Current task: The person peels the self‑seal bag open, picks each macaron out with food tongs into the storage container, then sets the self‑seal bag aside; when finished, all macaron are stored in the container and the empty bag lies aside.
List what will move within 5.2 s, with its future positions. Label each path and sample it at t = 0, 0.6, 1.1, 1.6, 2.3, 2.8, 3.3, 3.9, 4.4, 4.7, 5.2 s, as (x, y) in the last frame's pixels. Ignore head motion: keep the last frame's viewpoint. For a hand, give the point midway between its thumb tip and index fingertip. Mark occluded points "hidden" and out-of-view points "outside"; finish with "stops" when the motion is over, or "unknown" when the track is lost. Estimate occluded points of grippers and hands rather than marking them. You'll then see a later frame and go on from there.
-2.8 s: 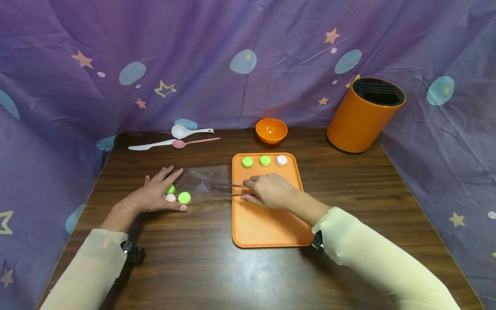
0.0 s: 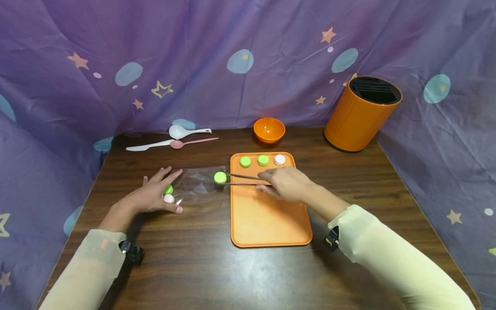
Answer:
metal food tongs: (252, 181) (274, 178) (274, 178) (274, 178) (267, 176) (238, 187) (215, 190) (203, 187) (200, 187) (196, 186) (194, 186)
green macaron: (220, 177) (244, 172) stops
right hand: (266, 184) (287, 181) (288, 183) (289, 184) (282, 179) (254, 190) (232, 191) (221, 189) (217, 189) (212, 191) (210, 191)

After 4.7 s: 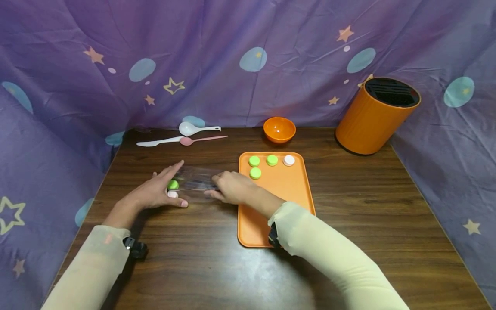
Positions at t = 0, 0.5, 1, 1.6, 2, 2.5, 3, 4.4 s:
metal food tongs: (205, 184) (203, 184) (204, 184) (223, 184) (240, 185) (269, 185) (301, 180) (271, 182)
green macaron: (174, 184) (174, 182) (174, 182) (193, 181) (209, 181) (239, 178) (273, 170) (272, 172)
right hand: (220, 189) (219, 189) (218, 189) (240, 189) (256, 190) (286, 188) (317, 186) (290, 186)

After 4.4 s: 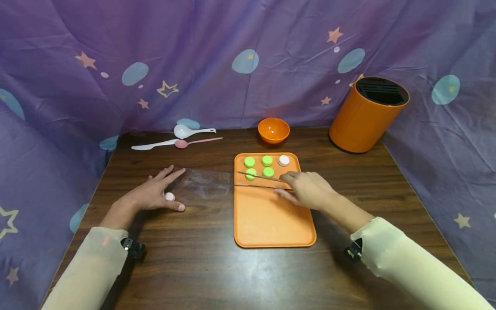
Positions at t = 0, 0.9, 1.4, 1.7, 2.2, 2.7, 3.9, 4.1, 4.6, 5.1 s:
metal food tongs: (266, 183) (204, 191) (198, 193) (201, 191) (205, 191) (207, 190) (249, 180) (260, 180) (294, 175) (310, 179)
pale pink macaron: (169, 196) (169, 196) (167, 196) (170, 193) (174, 192) (177, 191) (219, 178) (229, 175) (265, 167) (282, 171)
left hand: (194, 187) (188, 187) (189, 188) (189, 188) (186, 179) (185, 184) stops
right hand: (285, 185) (223, 195) (216, 196) (220, 195) (223, 194) (225, 194) (265, 186) (276, 185) (310, 183) (328, 188)

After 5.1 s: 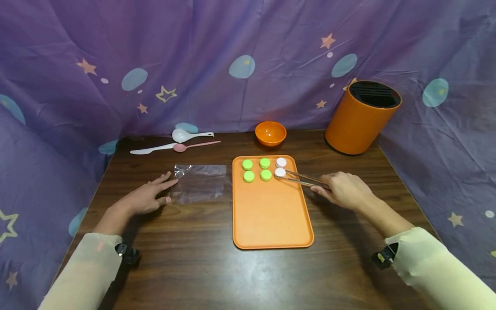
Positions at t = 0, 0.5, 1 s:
metal food tongs: (307, 180) (307, 181) (321, 182)
right hand: (325, 189) (324, 188) (336, 192)

